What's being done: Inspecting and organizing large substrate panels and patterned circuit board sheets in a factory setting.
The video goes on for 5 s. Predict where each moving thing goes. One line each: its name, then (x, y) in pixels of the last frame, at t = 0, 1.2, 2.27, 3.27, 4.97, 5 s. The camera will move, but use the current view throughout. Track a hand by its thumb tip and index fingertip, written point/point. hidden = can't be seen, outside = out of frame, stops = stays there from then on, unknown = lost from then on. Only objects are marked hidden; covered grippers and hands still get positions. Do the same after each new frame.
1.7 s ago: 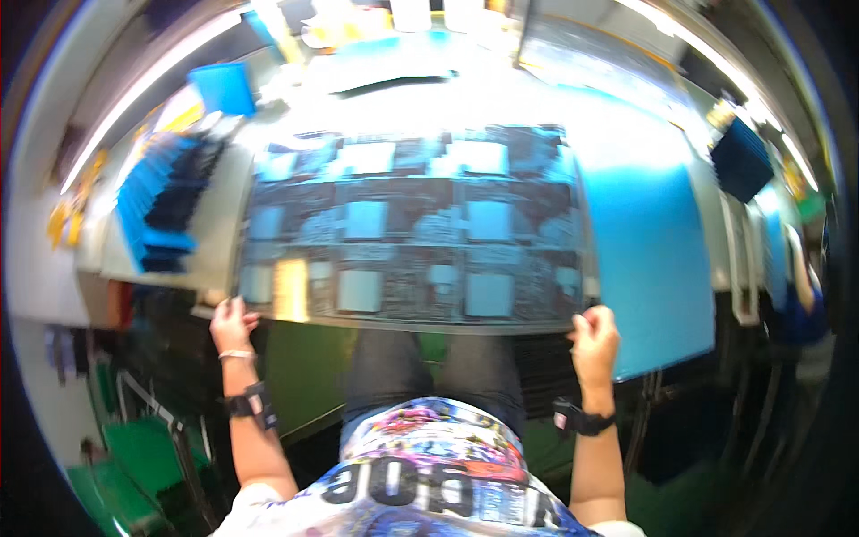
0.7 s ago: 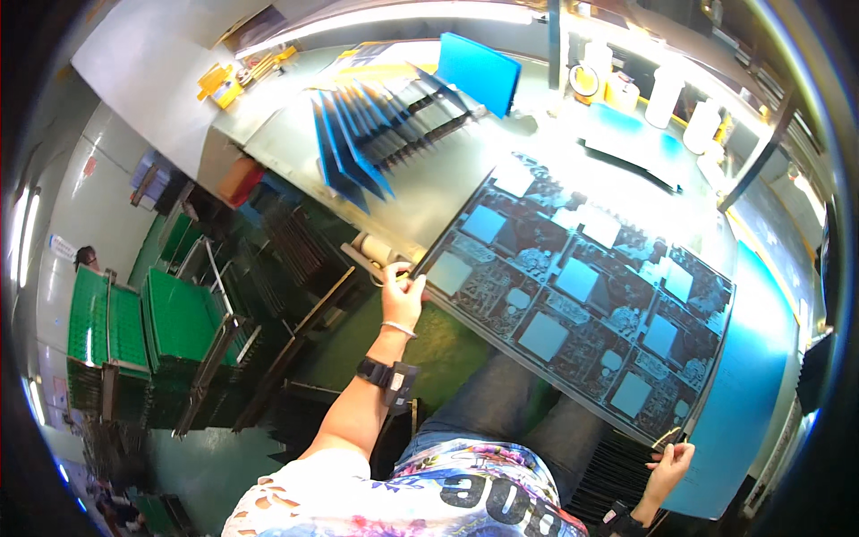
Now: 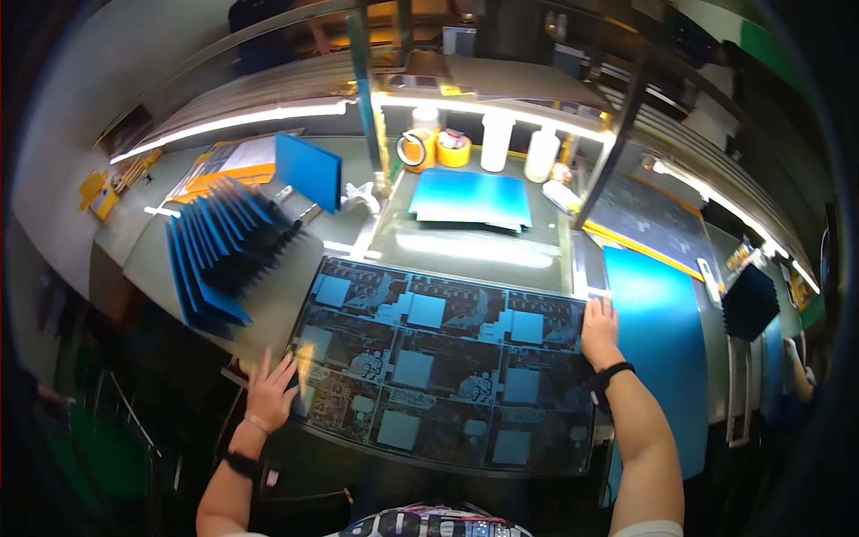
large black circuit-pattern film: (440, 369) (460, 373) hidden hidden hidden hidden
large blue substrate panel: (440, 365) (456, 369) (474, 311) (453, 352) (476, 362) (476, 362)
large blue substrate panel: (658, 349) (658, 349) (658, 349) (648, 363) (647, 435) (642, 432)
left hand: (298, 388)/(297, 362) (343, 270)/(322, 253) (223, 200)/(256, 158) (383, 426)/(378, 380) (618, 416)/(617, 408) (617, 412)/(614, 406)
right hand: (591, 321)/(594, 303) (580, 495)/(587, 471) (726, 313)/(708, 303) (680, 474)/(670, 466) (670, 485)/(669, 480) (702, 480)/(700, 474)

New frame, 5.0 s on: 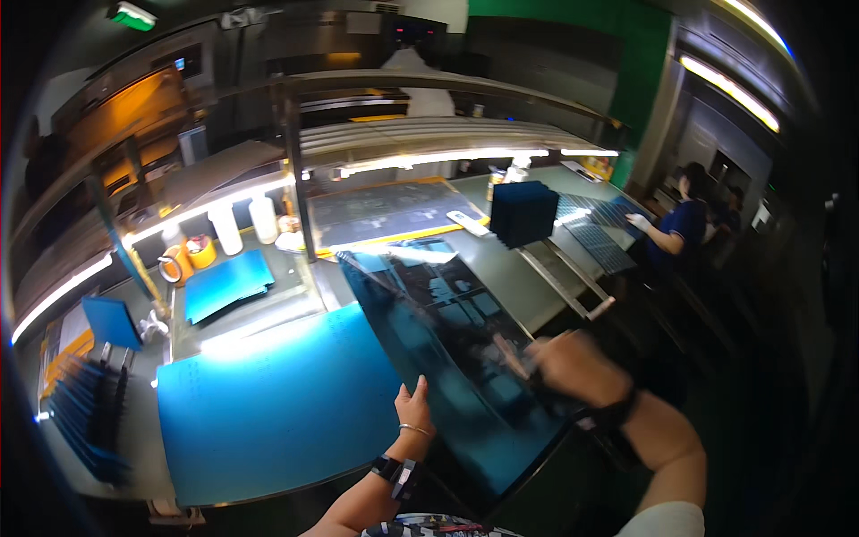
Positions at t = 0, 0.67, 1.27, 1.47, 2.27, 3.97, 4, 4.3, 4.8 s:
large blue substrate panel: (279, 407) (279, 407) (279, 407) (279, 407) (279, 407) (279, 407) (279, 407) (270, 426) (281, 427)
large black circuit-pattern film: (454, 356) (324, 356) (278, 440) (284, 437) (280, 415) (285, 432) (288, 433) (274, 428) (285, 429)
large blue substrate panel: (450, 373) (430, 305) stops
left hand: (417, 375)/(414, 372) (339, 375)/(345, 357) (180, 515)/(180, 509) (175, 511)/(175, 508) (175, 510)/(174, 511) (189, 530)/(175, 509) (188, 528)/(176, 507) (186, 465)/(170, 448) (176, 401)/(158, 391)
right hand: (536, 363)/(531, 360) (502, 388)/(474, 375) (417, 475)/(418, 444) (446, 451)/(449, 451) (437, 426)/(443, 428) (387, 353)/(369, 334) (381, 343)/(366, 325) (373, 330)/(363, 311) (377, 334)/(367, 311)

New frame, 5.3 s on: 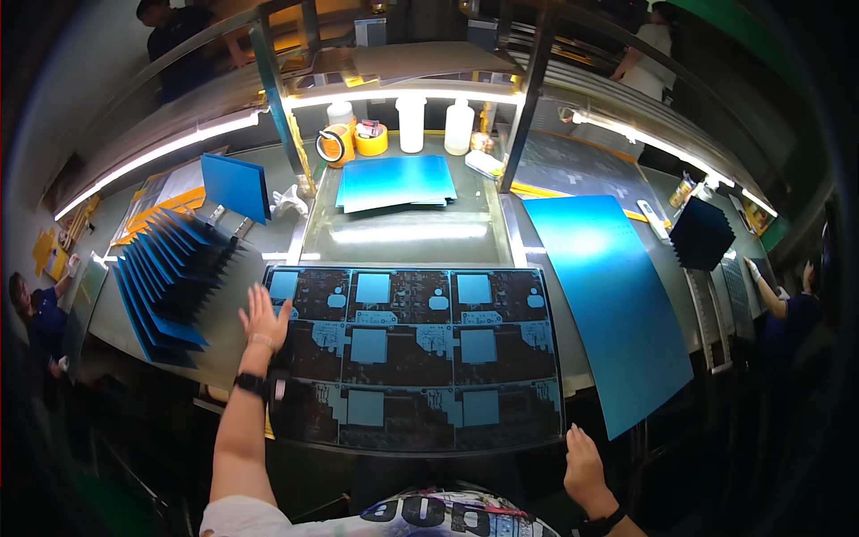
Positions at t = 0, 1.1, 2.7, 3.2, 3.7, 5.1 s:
large blue substrate panel: (409, 354) (708, 97) hidden hidden hidden hidden
large black circuit-pattern film: (409, 357) (709, 98) hidden hidden hidden hidden
large blue substrate panel: (617, 302) (617, 302) (527, 227) outside outside outside
left hand: (287, 306)/(259, 290) (571, 346)/(582, 309) (460, 473)/(451, 411) unknown
right hand: (570, 450)/(572, 427) (760, 270)/(749, 247) (594, 408)/(596, 408) (411, 416)/(393, 403) (448, 356)/(436, 339) (460, 366)/(454, 352)

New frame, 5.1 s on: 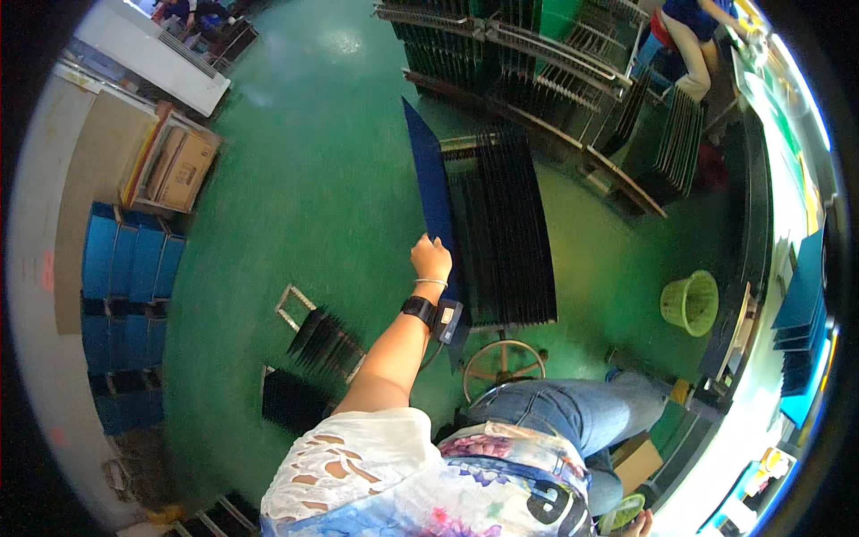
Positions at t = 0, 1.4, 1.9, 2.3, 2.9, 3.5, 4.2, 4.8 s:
left hand: (437, 238)/(429, 236) (440, 225)/(432, 218) (527, 290)/(521, 284) (650, 404)/(655, 400) (658, 484)/(679, 473) (644, 485)/(680, 481) (633, 490)/(674, 479) unknown
right hand: (636, 519)/(642, 513) (649, 515)/(648, 509) (625, 513)/(627, 508) outside outside unknown

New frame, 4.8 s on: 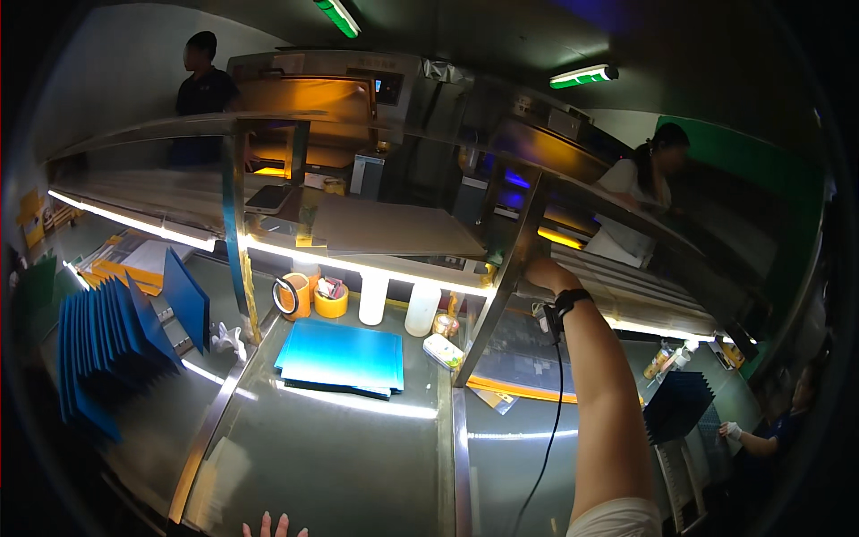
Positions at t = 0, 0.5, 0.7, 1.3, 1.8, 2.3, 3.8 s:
narrow striped circuit sheet: hidden (587, 277) (589, 349) (515, 478) stops
narrow blue panel: hidden hidden hidden hidden (556, 274) (607, 367) (532, 514)
small dotted transparent film: hidden hidden hidden hidden (556, 274) (607, 368) (513, 515)
right hand: (516, 254)/(524, 247) (593, 330)/(591, 299) (613, 423)/(600, 394) (551, 258)/(550, 246) (575, 309)/(578, 287) (633, 425)/(621, 401) (715, 421)/(716, 422)

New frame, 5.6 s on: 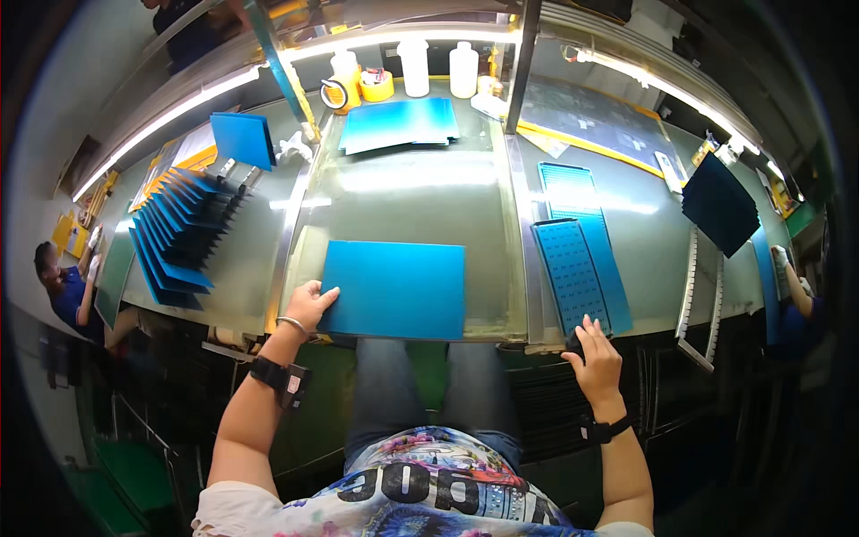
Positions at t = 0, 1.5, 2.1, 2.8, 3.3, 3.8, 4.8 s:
small dotted transparent film: (570, 279) (456, 294) (398, 310) (402, 307) (401, 307) (403, 304) (408, 308)
left hand: (335, 290)/(333, 292) (367, 261)/(411, 266) (331, 313)/(325, 305) (328, 320)/(320, 323) (326, 320)/(318, 322) (330, 316)/(321, 319) (346, 302)/(342, 276)
right hand: (565, 352)/(581, 327) (526, 315)/(527, 302) (462, 335)/(469, 339) (463, 337)/(474, 340) (464, 335)/(473, 340) (464, 336)/(474, 342) (461, 305)/(467, 273)

